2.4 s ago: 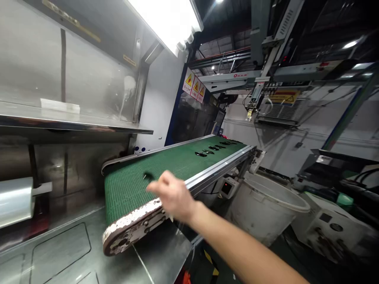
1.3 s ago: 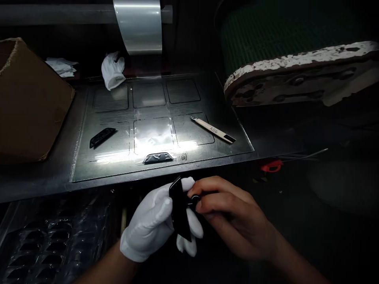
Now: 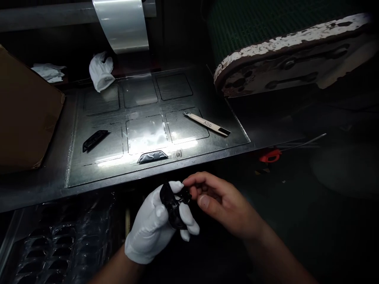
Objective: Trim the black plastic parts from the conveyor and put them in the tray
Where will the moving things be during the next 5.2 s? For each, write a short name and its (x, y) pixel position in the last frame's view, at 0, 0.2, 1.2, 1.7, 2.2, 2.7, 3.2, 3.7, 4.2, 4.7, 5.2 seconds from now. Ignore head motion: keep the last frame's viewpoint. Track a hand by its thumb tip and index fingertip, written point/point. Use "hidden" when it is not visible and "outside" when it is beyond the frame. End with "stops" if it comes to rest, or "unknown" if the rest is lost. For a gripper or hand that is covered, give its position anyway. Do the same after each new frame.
black plastic part: (171, 206) (177, 208) hidden hidden hidden (147, 202) (148, 207) (149, 210) (144, 207) (153, 206) (157, 204)
cream utility knife: (207, 124) (207, 124) (207, 124) (207, 124) (203, 124) (180, 194) (169, 197) (167, 205) (167, 206) (168, 184) (169, 184)
left hand: (162, 206)/(181, 187) (181, 217)/(189, 199) unknown
right hand: (193, 201)/(183, 185) (186, 203)/(190, 203) unknown

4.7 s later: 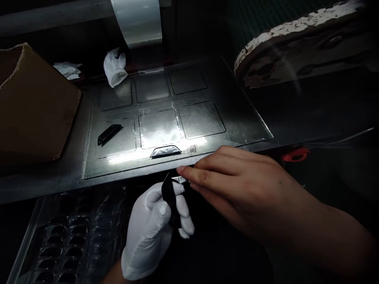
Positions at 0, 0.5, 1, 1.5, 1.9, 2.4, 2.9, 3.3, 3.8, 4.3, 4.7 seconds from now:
black plastic part: (171, 200) (174, 200) (161, 192) (153, 188) (154, 189) (155, 189) (152, 191) (155, 204) (194, 197) hidden hidden
cream utility knife: (184, 180) (184, 180) (204, 167) (191, 194) (187, 194) (185, 197) (196, 185) (224, 121) (235, 120) stops
red air blow gun: (296, 155) (296, 155) (296, 155) (296, 155) (296, 155) (296, 155) (296, 155) (296, 155) (296, 155) (249, 189) (204, 222)
left hand: (166, 196)/(185, 190) (177, 195)/(185, 201) (154, 187)/(168, 181) (141, 184)/(153, 175) (147, 185)/(157, 177) (154, 187)/(158, 178) (155, 193)/(157, 181) (149, 211)/(158, 191) (201, 197)/(199, 194) (161, 182)/(162, 181) (152, 186)/(155, 186)
right hand: (195, 188)/(178, 173) (195, 184)/(184, 175) (205, 174)/(192, 162) (195, 201)/(185, 196) (193, 201)/(191, 200) (200, 203)/(188, 201) (201, 186)/(193, 182) (223, 125)/(218, 115) (269, 157)/(266, 157) unknown

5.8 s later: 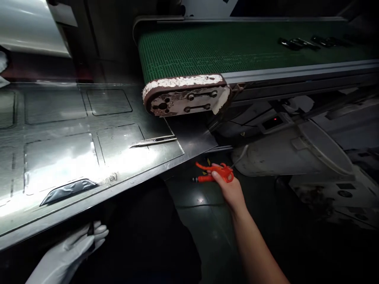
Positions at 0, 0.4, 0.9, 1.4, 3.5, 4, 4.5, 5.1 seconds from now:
black plastic part: (91, 234) (49, 277) outside (52, 167) (69, 166) stops
black plastic part: (69, 191) (69, 191) (69, 191) (69, 191) (69, 191) (75, 183) outside (74, 261)
cream utility knife: (154, 141) (154, 141) (154, 141) (154, 141) hidden (143, 134) (147, 136) (147, 136)
red air blow gun: (219, 174) (201, 161) stops
left hand: (97, 233)/(99, 223) outside/(49, 247) outside outside (27, 189)/(38, 172) (40, 198)/(68, 183) outside (66, 278)/(64, 283)
right hand: (211, 170)/(209, 165) (166, 173)/(169, 178) outside (65, 170)/(76, 173) unknown

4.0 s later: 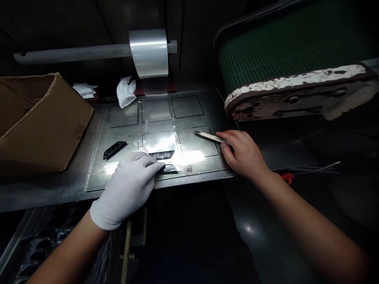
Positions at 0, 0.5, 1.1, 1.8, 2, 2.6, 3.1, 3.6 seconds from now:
black plastic part: (167, 168) (131, 219) (157, 222) outside outside outside hidden hidden
left hand: (153, 172)/(165, 167) (144, 199)/(144, 203) (156, 230)/(154, 234) outside unknown
right hand: (224, 143)/(216, 134) (218, 162)/(211, 158) (155, 235)/(163, 239) (160, 227)/(164, 226) (161, 227)/(164, 226) (160, 226)/(162, 226) (163, 222)/(163, 224) (164, 225)/(164, 223)

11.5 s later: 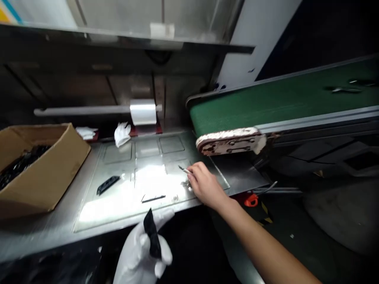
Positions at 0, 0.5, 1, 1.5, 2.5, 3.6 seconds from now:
black plastic part: (152, 234) (152, 235) (161, 239) (163, 239) (163, 248) (161, 246)
cream utility knife: (191, 174) (170, 226) (173, 229) (173, 236) (174, 245) (173, 243)
left hand: (148, 229)/(166, 215) (143, 233)/(163, 213) (155, 233)/(173, 216) (157, 230)/(173, 220) (159, 237)/(177, 229) (154, 238)/(175, 227)
right hand: (191, 176)/(186, 173) (171, 233)/(160, 225) (174, 235)/(164, 229) (176, 242)/(167, 240) (177, 252)/(165, 245) (177, 252)/(167, 243)

